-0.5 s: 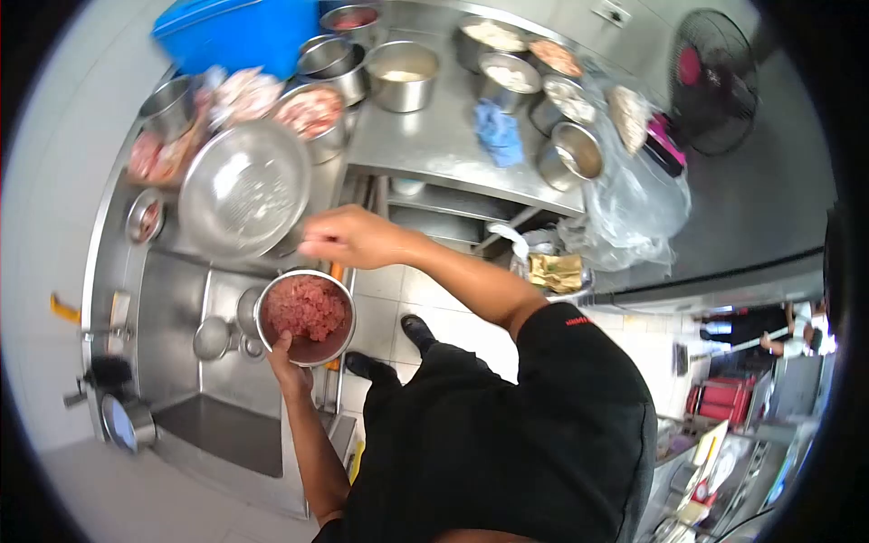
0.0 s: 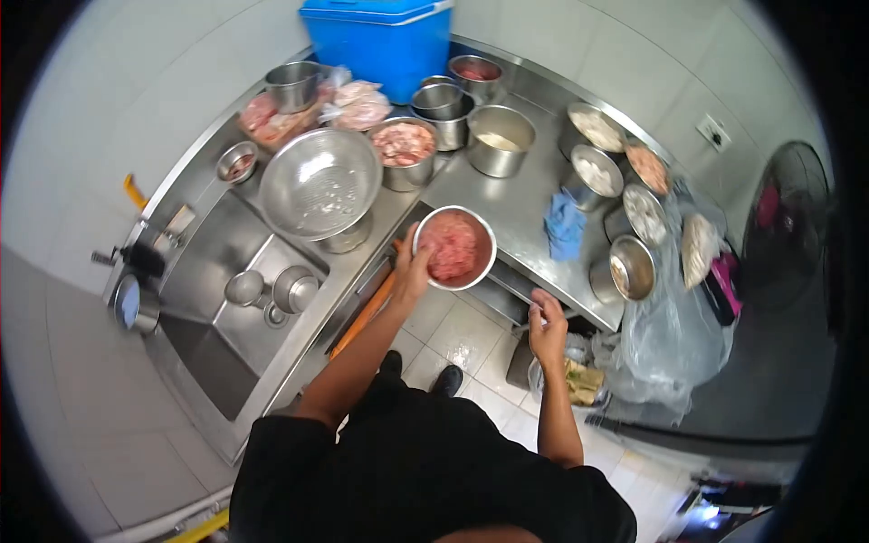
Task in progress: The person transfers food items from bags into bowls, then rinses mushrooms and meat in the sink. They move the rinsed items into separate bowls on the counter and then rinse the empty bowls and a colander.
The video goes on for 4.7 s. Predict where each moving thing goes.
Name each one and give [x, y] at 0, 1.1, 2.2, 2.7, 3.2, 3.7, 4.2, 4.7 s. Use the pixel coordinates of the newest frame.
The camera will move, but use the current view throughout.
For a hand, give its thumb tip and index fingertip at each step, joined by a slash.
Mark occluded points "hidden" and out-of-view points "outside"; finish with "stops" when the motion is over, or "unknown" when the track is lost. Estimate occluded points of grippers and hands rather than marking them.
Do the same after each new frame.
steel bowl of minced meat: [454, 248] [364, 148] [316, 182] [426, 227] [434, 224] [382, 309] [500, 200] [457, 180]
small empty steel pot: hidden outside [420, 84] [520, 194] [522, 186] [476, 205] [553, 233] [378, 269]
left hand: [428, 245]/[418, 227] [338, 172]/[361, 167] [268, 204]/[288, 192] [393, 219]/[405, 210] [399, 231]/[399, 215] [351, 314]/[362, 308] [482, 190]/[483, 199] [285, 289]/[293, 267]
right hand: [532, 307]/[530, 294] [388, 2]/[391, 1] [456, 76]/[459, 87] [516, 215]/[525, 211] [517, 215]/[523, 196] [489, 243]/[480, 231] [554, 277]/[551, 268] [415, 312]/[412, 299]

